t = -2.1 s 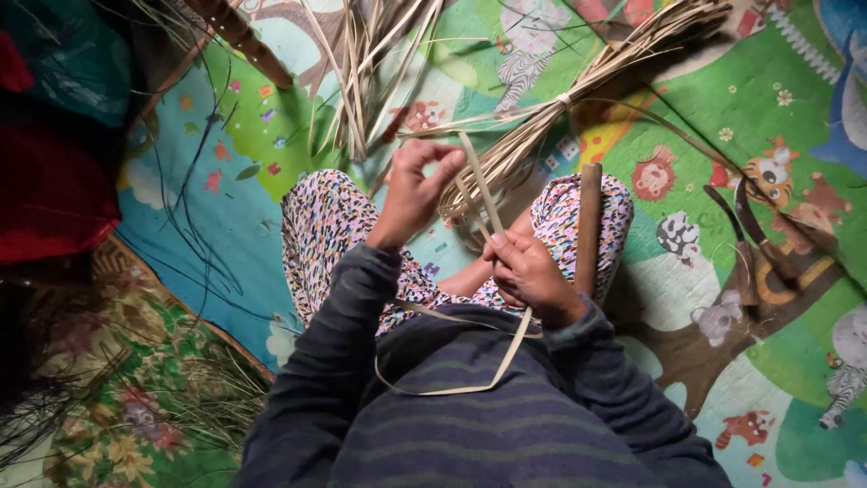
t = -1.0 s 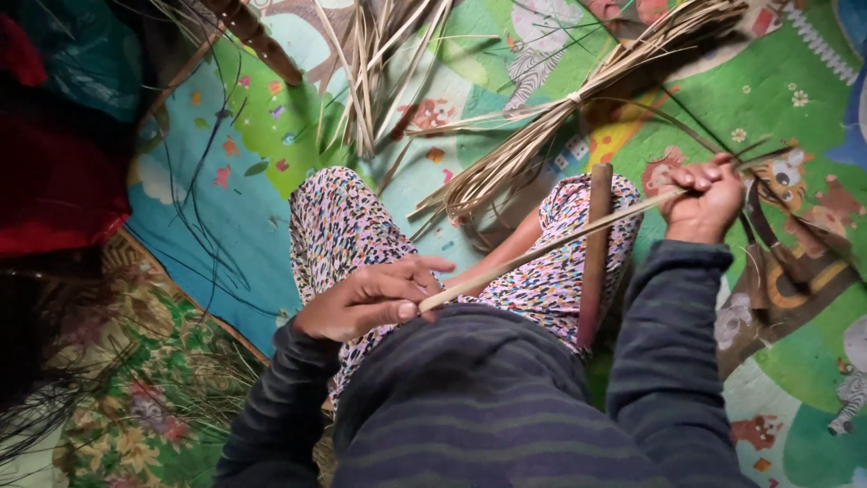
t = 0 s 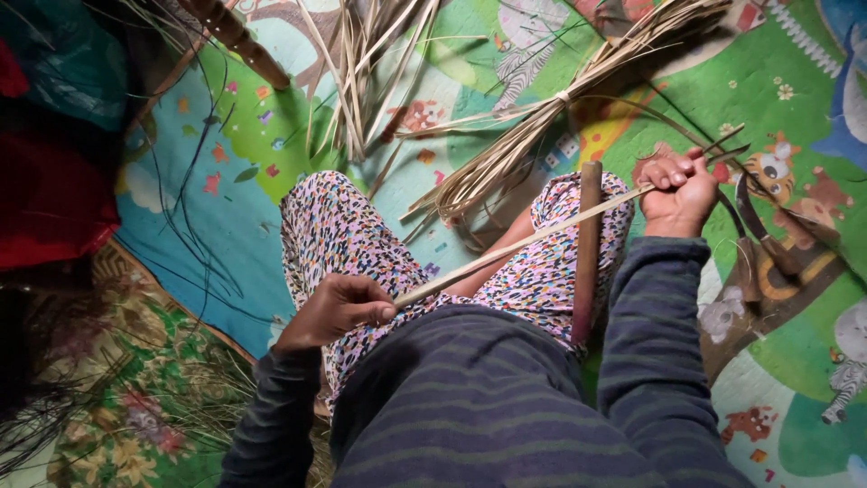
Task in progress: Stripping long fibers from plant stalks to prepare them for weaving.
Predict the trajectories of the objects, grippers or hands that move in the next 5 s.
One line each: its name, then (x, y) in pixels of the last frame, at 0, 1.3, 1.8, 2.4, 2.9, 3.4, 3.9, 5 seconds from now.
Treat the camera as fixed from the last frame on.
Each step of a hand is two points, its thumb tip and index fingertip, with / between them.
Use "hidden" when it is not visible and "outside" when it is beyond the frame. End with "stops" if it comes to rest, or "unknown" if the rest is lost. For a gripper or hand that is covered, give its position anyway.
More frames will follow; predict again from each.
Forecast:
flat pale plant fiber strip: (542, 235) (561, 124) (531, 236) (380, 78) (395, 51) (398, 53) hidden hidden
flat wooden stick with reddish end: (587, 252) (587, 252) (587, 252) (587, 252) (587, 267) (586, 245) (545, 212) (554, 215)
left hand: (393, 316)/(394, 312) (382, 282)/(390, 280) (368, 292)/(370, 294) (327, 151)/(331, 153) (359, 136)/(357, 134) (388, 169)/(379, 156) (446, 203)/(439, 201) (110, 210)/(148, 220)
right hand: (702, 149)/(700, 149) outside (723, 117)/(702, 116) outside (578, 237)/(600, 237) (579, 277)/(591, 264) (549, 244)/(552, 207) (551, 242)/(549, 237)

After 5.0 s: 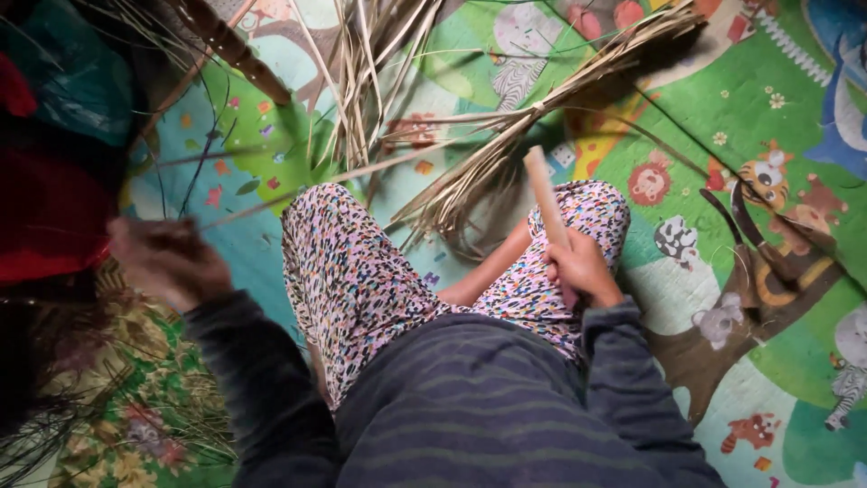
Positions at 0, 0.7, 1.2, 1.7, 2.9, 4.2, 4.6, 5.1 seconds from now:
flat wooden stick with reddish end: (553, 224) (606, 202) hidden hidden (539, 156) (559, 197) (571, 179) (574, 178)
flat pale plant fiber strip: (339, 178) (518, 139) (622, 239) (603, 159) (600, 117) (635, 99) (643, 90) (646, 81)
left hand: (120, 229)/(156, 238) (491, 280)/(488, 281) (370, 241)/(372, 241) (397, 261)/(403, 267) (478, 269)/(471, 294) (454, 277)/(439, 301) (440, 254)/(467, 271) (488, 264)/(481, 267)
right hand: (551, 250)/(549, 245) (564, 227)/(549, 230) unknown

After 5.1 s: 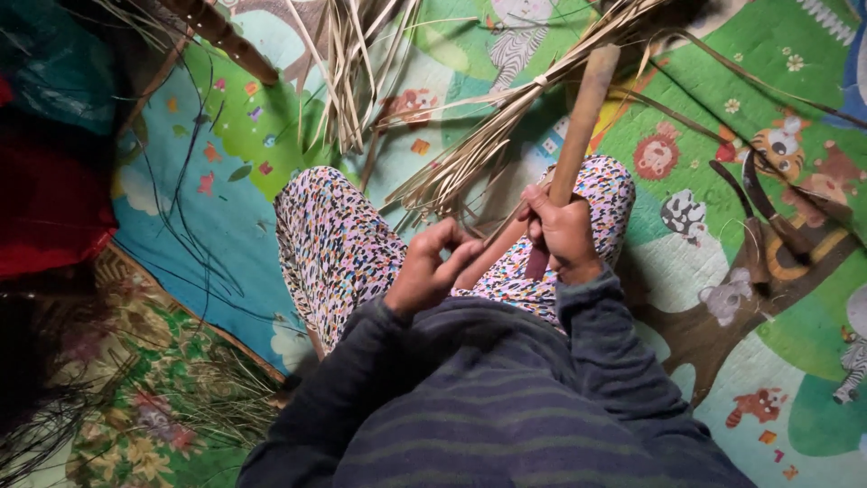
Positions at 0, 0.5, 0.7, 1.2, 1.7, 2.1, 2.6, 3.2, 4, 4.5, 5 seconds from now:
flat wooden stick with reddish end: (572, 156) (574, 160) (561, 167) (569, 182) (576, 175) (600, 170) (598, 167) (590, 173) (670, 173) (596, 206) (678, 202)
flat pale plant fiber strip: (650, 49) (668, 39) (666, 38) (649, 44) (660, 38) (657, 38) (665, 29) (649, 37) (539, 215) (535, 221) (567, 218)
left hand: (483, 248)/(476, 250) (494, 225)/(480, 199) (512, 228)/(500, 219) (481, 269)/(474, 278) (514, 237)/(507, 219) (521, 258)/(505, 261) (515, 241)/(520, 214) (528, 278)/(514, 274) (395, 281)/(402, 294) (519, 244)/(518, 239) (520, 245)/(517, 255)
right hand: (528, 184)/(523, 214) (534, 188)/(538, 210) (522, 195)/(526, 214) (534, 202)/(531, 227) (538, 195)/(539, 220) (560, 190)/(560, 206) (556, 189)/(557, 206) (551, 190)/(552, 205) (602, 176)/(603, 190) (549, 207)/(548, 225) (626, 219)/(625, 224)

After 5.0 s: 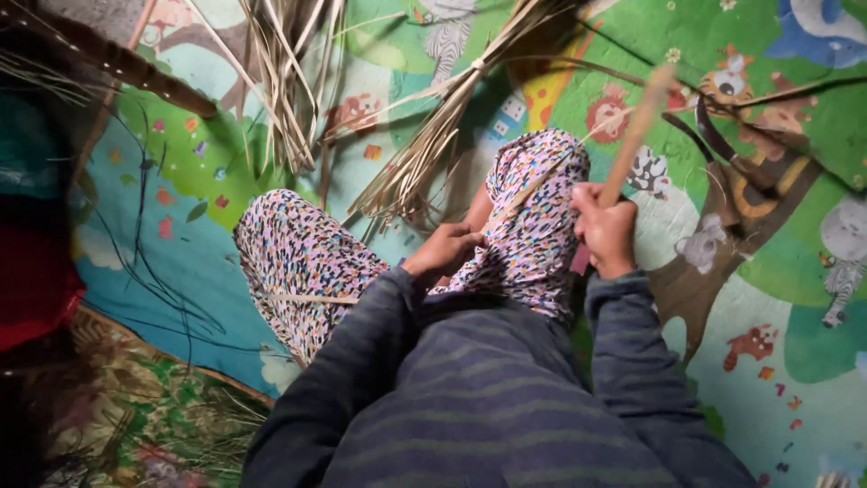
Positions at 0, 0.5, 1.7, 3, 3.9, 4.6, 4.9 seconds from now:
flat wooden stick with reddish end: (622, 165) (595, 174) (611, 167) (617, 113) (463, 203) (593, 118) (430, 189)
flat pale plant fiber strip: (522, 201) (525, 213) (518, 225) (518, 240) (454, 275) (444, 245) (587, 226)
left hand: (482, 236)/(481, 246) (492, 245)/(493, 253) (488, 251)/(492, 260) (441, 304)/(447, 314) (448, 265)/(453, 278) (289, 313)/(296, 321) (435, 269)/(432, 253)
right hand: (577, 191)/(577, 196) (565, 193)/(557, 203) (568, 174)/(563, 185) (591, 144)/(610, 160) (463, 225)/(458, 214) (577, 143)/(584, 159) (443, 214)/(463, 220)

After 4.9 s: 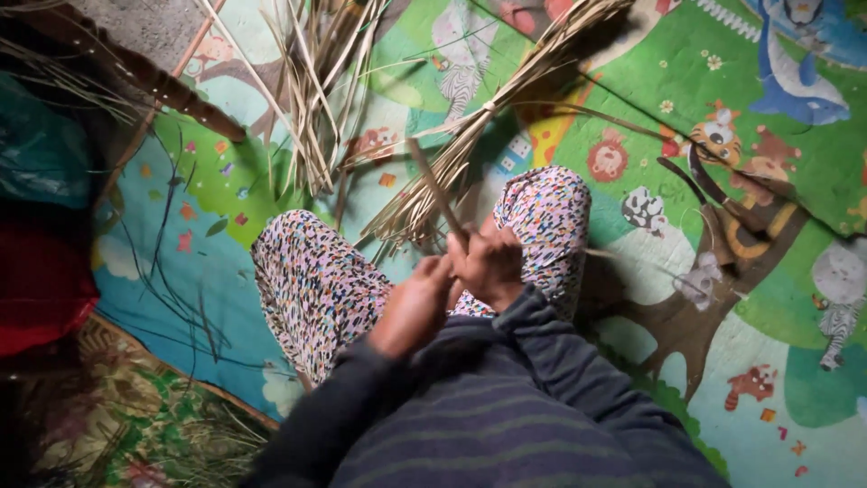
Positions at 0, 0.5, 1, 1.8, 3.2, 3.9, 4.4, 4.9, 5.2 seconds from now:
flat wooden stick with reddish end: (447, 210) (523, 167) (627, 142) (647, 264) hidden (621, 267) stops
flat pale plant fiber strip: (596, 253) (483, 276) (473, 285) (262, 269) (537, 277) (491, 282) (471, 288) (471, 278) (463, 284)
left hand: (447, 287)/(445, 272) (468, 308)/(468, 311) (359, 366)/(360, 376) (157, 319)/(170, 312) (453, 335)/(454, 341) (349, 382)/(351, 392) (308, 409)/(312, 414) (313, 389)/(322, 372) (298, 396)/(308, 387)
right hand: (457, 235)/(476, 242) (512, 197)/(532, 206) (606, 167)/(608, 190) (642, 280)/(636, 275) (710, 178)/(676, 188) (627, 172)/(610, 171) (622, 173)/(606, 173) (623, 174)/(610, 177) (623, 176)/(612, 177)

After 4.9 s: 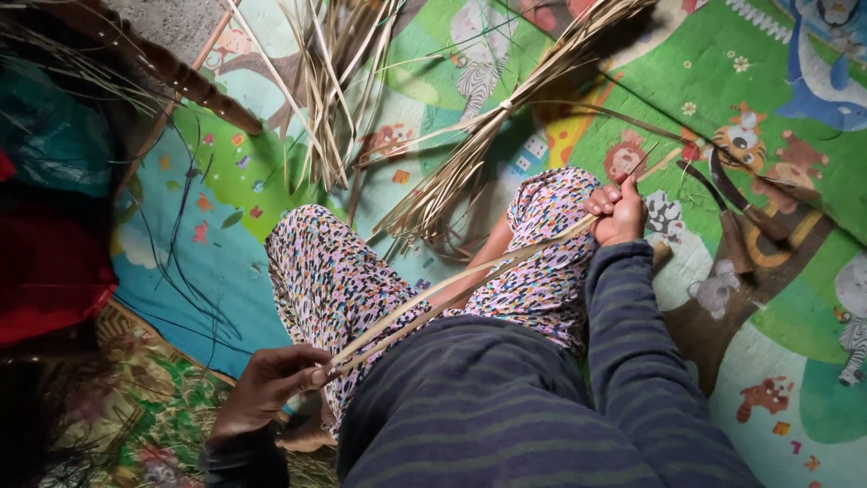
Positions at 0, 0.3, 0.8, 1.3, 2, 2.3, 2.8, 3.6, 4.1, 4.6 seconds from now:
flat pale plant fiber strip: (481, 274) (473, 279) (469, 293) (482, 293) (499, 301) (500, 307) (492, 271) (409, 252) (349, 109) (340, 102)
left hand: (322, 378)/(331, 362) (307, 384)/(316, 376) (308, 384)/(313, 386) (319, 389)/(315, 395) (334, 372)/(332, 371) (333, 362)/(335, 363) (469, 296)/(469, 295) (356, 358)/(358, 363) (356, 198)/(354, 197) (342, 192)/(340, 187)
right hand: (637, 174)/(623, 176) (637, 175)/(626, 176) (663, 177)/(641, 185) (686, 182)/(662, 183) (708, 222)/(686, 215) (663, 232)/(649, 253) (517, 246)/(491, 247) (453, 77)/(466, 39) (496, 245)/(506, 215) (503, 240)/(513, 219)

